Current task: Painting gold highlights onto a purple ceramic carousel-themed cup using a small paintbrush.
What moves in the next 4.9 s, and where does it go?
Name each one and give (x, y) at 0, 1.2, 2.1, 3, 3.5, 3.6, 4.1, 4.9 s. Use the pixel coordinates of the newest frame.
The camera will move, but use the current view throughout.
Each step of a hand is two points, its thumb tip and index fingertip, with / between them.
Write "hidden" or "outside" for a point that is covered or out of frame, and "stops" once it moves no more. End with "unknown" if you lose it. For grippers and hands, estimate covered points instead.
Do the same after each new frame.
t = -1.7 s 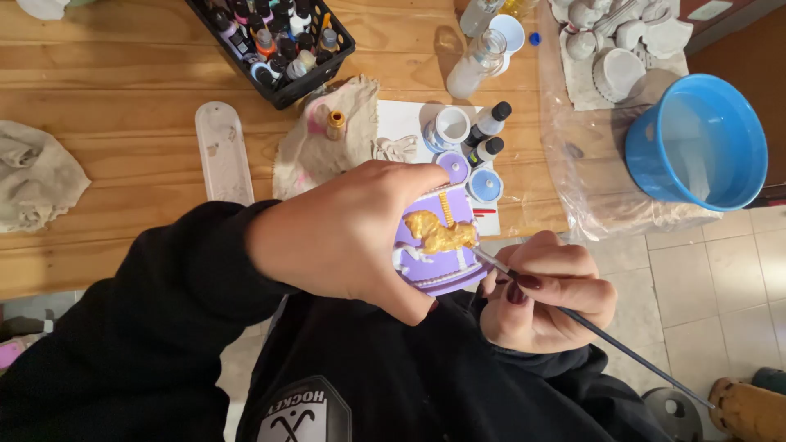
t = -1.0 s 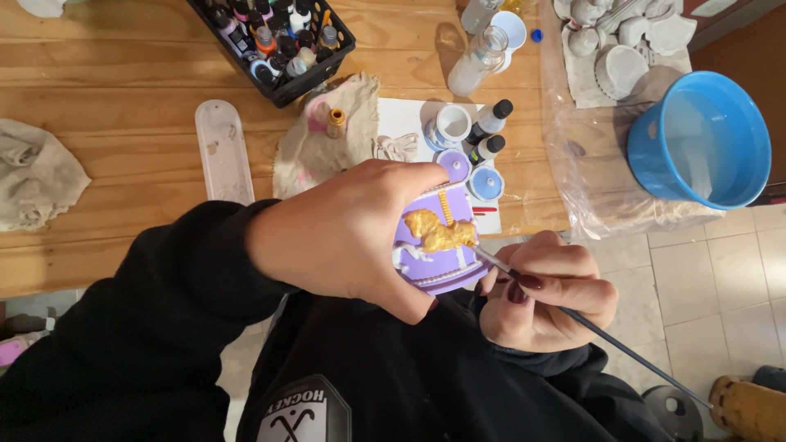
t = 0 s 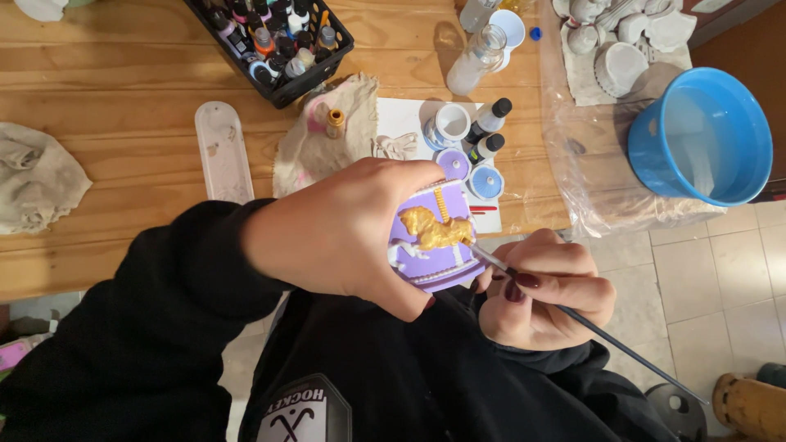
purple ceramic carousel cup: (432, 235) (372, 263) (367, 258) (365, 257) stops
thin black-handled paintbrush: (586, 323) (583, 293) (536, 328) (534, 326) stops
left hand: (417, 301)/(434, 213) (353, 284)/(396, 265) (359, 278)/(383, 260) (363, 284)/(377, 258) (361, 283)/(372, 259) (358, 276)/(372, 251) (356, 274)/(372, 256) (357, 276)/(380, 254)
right hand: (506, 290)/(540, 281) (499, 281)/(511, 276) (453, 284)/(473, 295) (452, 282)/(469, 292) stops

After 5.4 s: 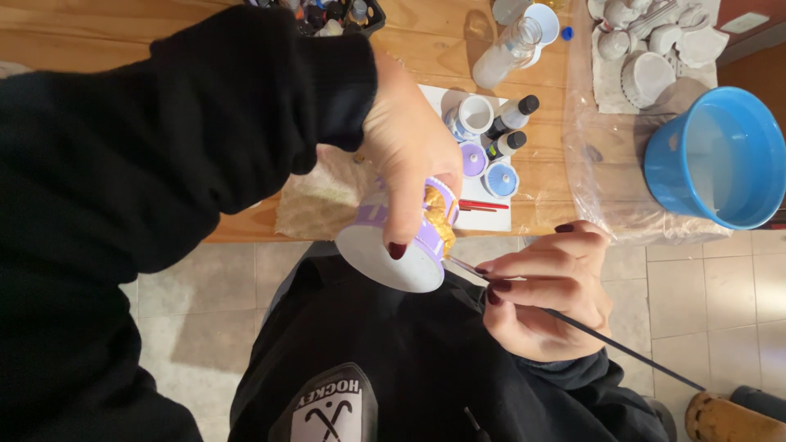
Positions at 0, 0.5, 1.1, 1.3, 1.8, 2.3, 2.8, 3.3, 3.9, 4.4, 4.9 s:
purple ceramic carousel cup: (399, 232) (424, 242) (442, 249) (442, 250) (445, 249) (504, 226) (493, 229) (497, 231) stops
thin black-handled paintbrush: (575, 323) (627, 343) (612, 374) (615, 377) (627, 384) (676, 314) (690, 378) (659, 393) (665, 395) stops
left hand: (393, 251)/(416, 233) (374, 271)/(439, 253) (385, 274)/(469, 256) (387, 277)/(463, 255) (386, 278)/(456, 261) (466, 288)/(497, 211) (488, 244)/(488, 263) (481, 265)/(488, 274) (479, 267)/(480, 278) (480, 271)/(483, 282) (482, 275)/(486, 280)
right hand: (488, 274)/(508, 285) (554, 320)/(577, 313) (513, 310)/(551, 322) (515, 313)/(551, 324) (530, 324)/(566, 332) (626, 298)/(623, 292) (622, 349)/(636, 335) (573, 335)/(605, 338) stops

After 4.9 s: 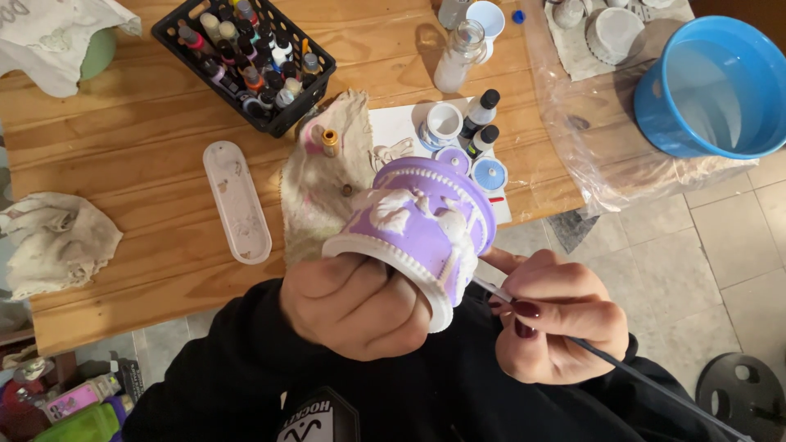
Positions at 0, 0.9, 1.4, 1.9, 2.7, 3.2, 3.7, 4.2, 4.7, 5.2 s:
purple ceramic carousel cup: (418, 236) (413, 241) (420, 203) (416, 204) (396, 223) (386, 234) stops
thin black-handled paintbrush: (609, 360) (624, 359) (582, 252) (566, 228) (613, 302) (584, 313) (571, 316) stops
left hand: (415, 280)/(412, 285) (412, 274)/(418, 281) (378, 211)/(400, 194) (377, 220)/(395, 198) (388, 283)/(395, 259) (387, 309)/(385, 278) (380, 300)/(386, 278) (380, 313)/(389, 275) (385, 306)/(391, 273) (379, 307)/(387, 274)
right hand: (516, 316)/(539, 309) (523, 317)/(547, 309) (548, 249)/(552, 239) (526, 225)/(530, 216) (567, 296)/(569, 282) (511, 284)/(540, 283) (507, 284)/(527, 284) stops

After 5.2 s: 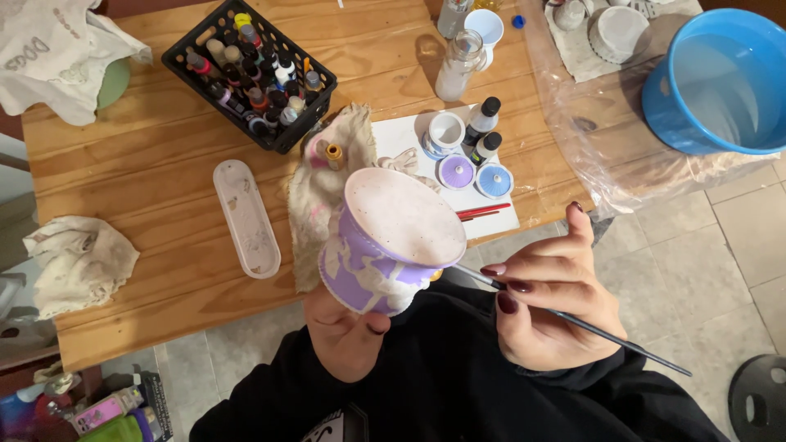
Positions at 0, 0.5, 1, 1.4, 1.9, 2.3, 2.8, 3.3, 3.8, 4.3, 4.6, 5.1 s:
purple ceramic carousel cup: (388, 241) (389, 240) (389, 240) (378, 236) (377, 236) (375, 237) (374, 240) (374, 242) (395, 219) (402, 222) (399, 217) (403, 214)
thin black-handled paintbrush: (570, 318) (565, 323) (569, 333) (548, 332) (536, 328) (537, 328) (533, 328) (534, 332) (592, 255) (566, 243) (554, 234) (554, 219)
left hand: (381, 315)/(389, 283) (383, 315)/(393, 284) (385, 308)/(391, 278) (388, 301)/(386, 278) (395, 302)/(392, 290) (391, 297)/(390, 290) (390, 302)/(390, 291) (388, 304)/(390, 296) (346, 254)/(368, 218) (365, 254)/(395, 222) (366, 248)/(392, 213) (368, 238)/(390, 205)
right hand: (505, 285)/(524, 287) (499, 291)/(520, 291) (501, 291)/(519, 294) (491, 279)/(508, 286) (474, 276)/(492, 284) (480, 272)/(492, 284) (473, 275)/(488, 285) (475, 278)/(488, 290) (553, 256)/(556, 236) (509, 234)/(520, 228) (493, 224)/(501, 226) (519, 225)/(518, 229)

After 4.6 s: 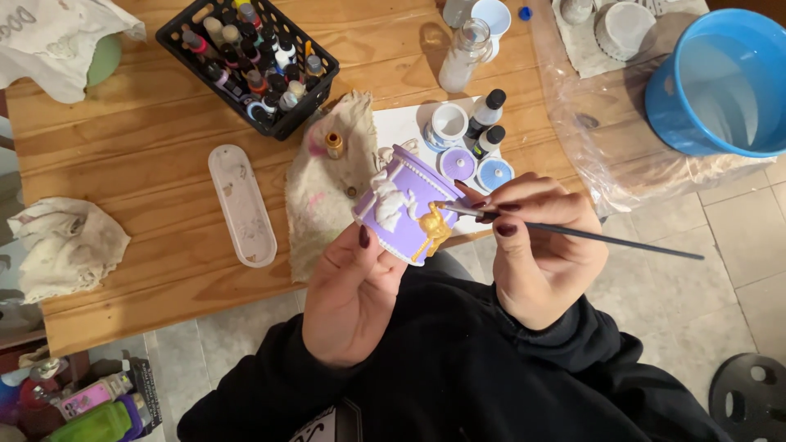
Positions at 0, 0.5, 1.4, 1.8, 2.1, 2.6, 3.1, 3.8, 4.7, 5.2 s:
purple ceramic carousel cup: (407, 207) (411, 205) (400, 284) (395, 286) stops
thin black-handled paintbrush: (567, 231) (566, 216) (570, 286) (578, 297) (570, 297) (568, 300) (568, 302) (568, 304) (569, 307) (573, 313)
left hand: (372, 238)/(398, 203) (375, 228)/(397, 195) (403, 247)/(404, 275) (405, 241)/(391, 275) (406, 243)/(388, 276) (408, 248)/(385, 279) (415, 249)/(399, 278) (411, 248)/(387, 279) (412, 247)/(391, 274) (409, 245)/(403, 274)
right hand: (505, 218)/(513, 220) (530, 220)/(529, 224) (502, 295)/(519, 278) (504, 299)/(520, 290) (497, 302)/(511, 292) (492, 307)/(506, 293) (493, 309)/(507, 296) (491, 309)/(505, 298) (492, 309)/(504, 298) (490, 306)/(510, 294)

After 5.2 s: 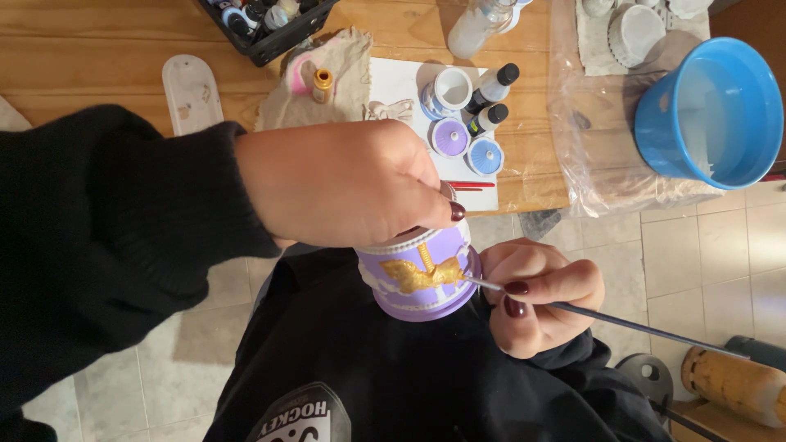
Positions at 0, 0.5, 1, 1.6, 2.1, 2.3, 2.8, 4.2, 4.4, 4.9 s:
purple ceramic carousel cup: (416, 259) (417, 259) (421, 259) (421, 256) (422, 258) (422, 256) (421, 250) (419, 248) (418, 241) (414, 216)
thin black-handled paintbrush: (603, 317) (603, 315) (609, 329) (594, 350) (601, 344) (600, 344) (595, 340) (587, 353) (594, 358) (555, 343)
left hand: (448, 217)/(426, 247) (446, 214)/(436, 240) (450, 221)/(449, 247) (453, 208)/(438, 231) (452, 215)/(444, 245) (449, 213)/(437, 243) (445, 211)/(427, 241) (443, 207)/(425, 238) (435, 202)/(416, 224) (431, 179)/(398, 192)
right hand: (510, 294)/(532, 285) (512, 294)/(534, 284) (520, 313)/(548, 304) (492, 310)/(517, 309) (501, 304)/(522, 305) (497, 302)/(520, 304) (504, 287)/(533, 287) (483, 281)/(521, 291) (493, 284)/(530, 295) (469, 260)/(488, 268)

